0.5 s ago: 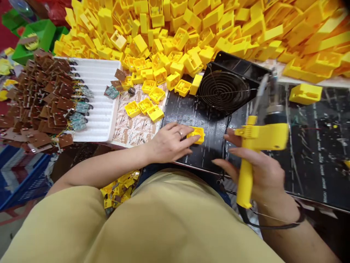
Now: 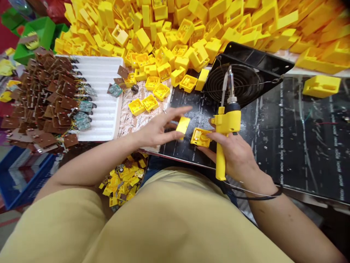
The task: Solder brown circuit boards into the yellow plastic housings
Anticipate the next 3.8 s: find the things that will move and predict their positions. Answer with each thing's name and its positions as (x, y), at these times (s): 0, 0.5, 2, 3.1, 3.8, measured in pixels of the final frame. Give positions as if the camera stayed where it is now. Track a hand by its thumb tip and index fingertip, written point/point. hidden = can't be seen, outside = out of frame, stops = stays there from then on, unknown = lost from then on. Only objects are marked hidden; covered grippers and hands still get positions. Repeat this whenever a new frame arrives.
yellow soldering gun: (226, 123) (219, 126) (218, 127) (245, 133) hidden
yellow plastic housing: (201, 137) (201, 141) (214, 147) (231, 147) hidden
yellow plastic housing: (183, 126) (166, 133) (197, 142) (207, 144) hidden
yellow plastic housing: (150, 103) (150, 103) (180, 138) (193, 141) (193, 141)
yellow plastic housing: (136, 107) (136, 107) (165, 139) (178, 138) (178, 138)
wired green and brown circuit board: (115, 89) (115, 89) (115, 89) hidden (126, 93)
left hand: (181, 132)/(188, 110) (169, 150)/(168, 122) (178, 152)/(180, 120) (139, 104)/(139, 94) (125, 82)/(128, 79)
right hand: (201, 144)/(204, 136) (200, 146)/(200, 138) (199, 151)/(200, 139) (218, 148)/(217, 132) unknown

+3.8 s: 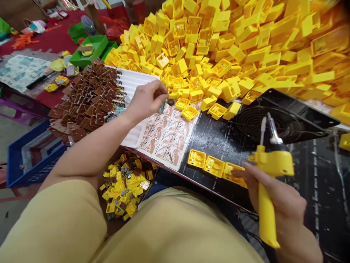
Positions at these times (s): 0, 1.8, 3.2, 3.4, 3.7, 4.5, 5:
wired green and brown circuit board: (162, 107) (168, 161) hidden hidden (180, 165) hidden hidden
left hand: (165, 98)/(167, 95) (175, 157)/(177, 153) (189, 158)/(189, 161) stops

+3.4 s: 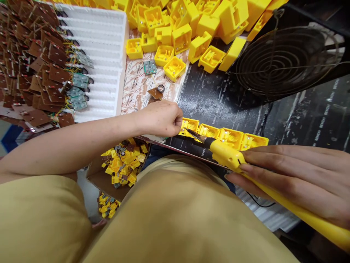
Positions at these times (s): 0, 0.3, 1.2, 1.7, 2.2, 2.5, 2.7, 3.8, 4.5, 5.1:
yellow soldering gun: hidden hidden (246, 154) (241, 155) (236, 156) (233, 157) (232, 156) (225, 146) (239, 124) (249, 109)
wired green and brown circuit board: hidden (161, 138) hidden hidden (160, 139) (159, 138) (161, 139) (160, 138) (166, 125) (166, 125)
wired green and brown circuit board: (150, 67) (150, 67) (150, 67) (150, 67) (150, 67) (150, 67) (150, 67) (150, 67) (148, 67) (172, 103)
left hand: (174, 128)/(173, 132) (174, 127)/(173, 130) (172, 127)/(173, 130) (173, 129)/(173, 132) (173, 127)/(174, 129) (174, 127)/(174, 129) (174, 127)/(174, 129) (178, 117)/(178, 117) (147, 89)/(155, 86) (164, 97)/(170, 100)

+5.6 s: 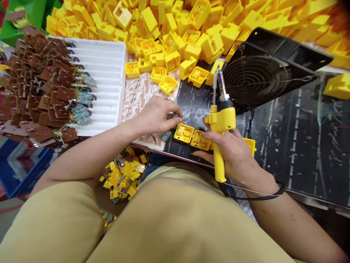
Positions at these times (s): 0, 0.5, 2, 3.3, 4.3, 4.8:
yellow soldering gun: (221, 121) (231, 122) (230, 163) hidden hidden hidden
yellow plastic housing: (201, 140) (201, 139) (195, 138) (193, 142) stops
left hand: (181, 119)/(180, 119) (182, 129)/(173, 129) (187, 128)/(183, 132) (183, 132)/(180, 136) (182, 139)/(176, 142) (182, 138)/(175, 142)
right hand: (196, 149)/(200, 137) (200, 149)/(206, 135) (229, 182)/(235, 177) unknown

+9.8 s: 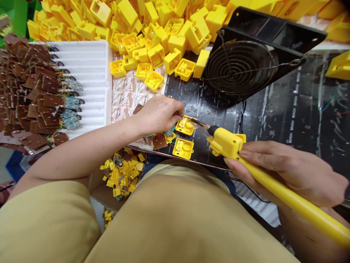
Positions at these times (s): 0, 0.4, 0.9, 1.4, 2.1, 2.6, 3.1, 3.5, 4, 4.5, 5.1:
yellow soldering gun: (227, 144) (217, 143) (219, 144) (206, 118) (191, 88) (201, 94) (201, 94) (202, 94) (226, 103) (225, 120) (223, 140)
yellow plastic housing: (241, 139) (241, 139) (241, 139) (214, 125) (185, 110) (184, 118) (184, 118) (183, 118) (181, 116) (185, 115) (187, 115)
yellow plastic housing: (185, 126) (186, 125) (186, 125) (187, 139) stops
left hand: (175, 116)/(179, 118) (176, 115)/(178, 119) (177, 115)/(178, 119) (178, 110)/(180, 114) (145, 119)/(149, 116) (147, 118)/(153, 116) (137, 120)/(146, 118) (151, 114)/(155, 119) (174, 110)/(175, 106) (176, 116)/(176, 116) (174, 118)/(173, 120)
right hand: (231, 158)/(236, 162) (217, 157)/(230, 162) (226, 158)/(236, 160) unknown

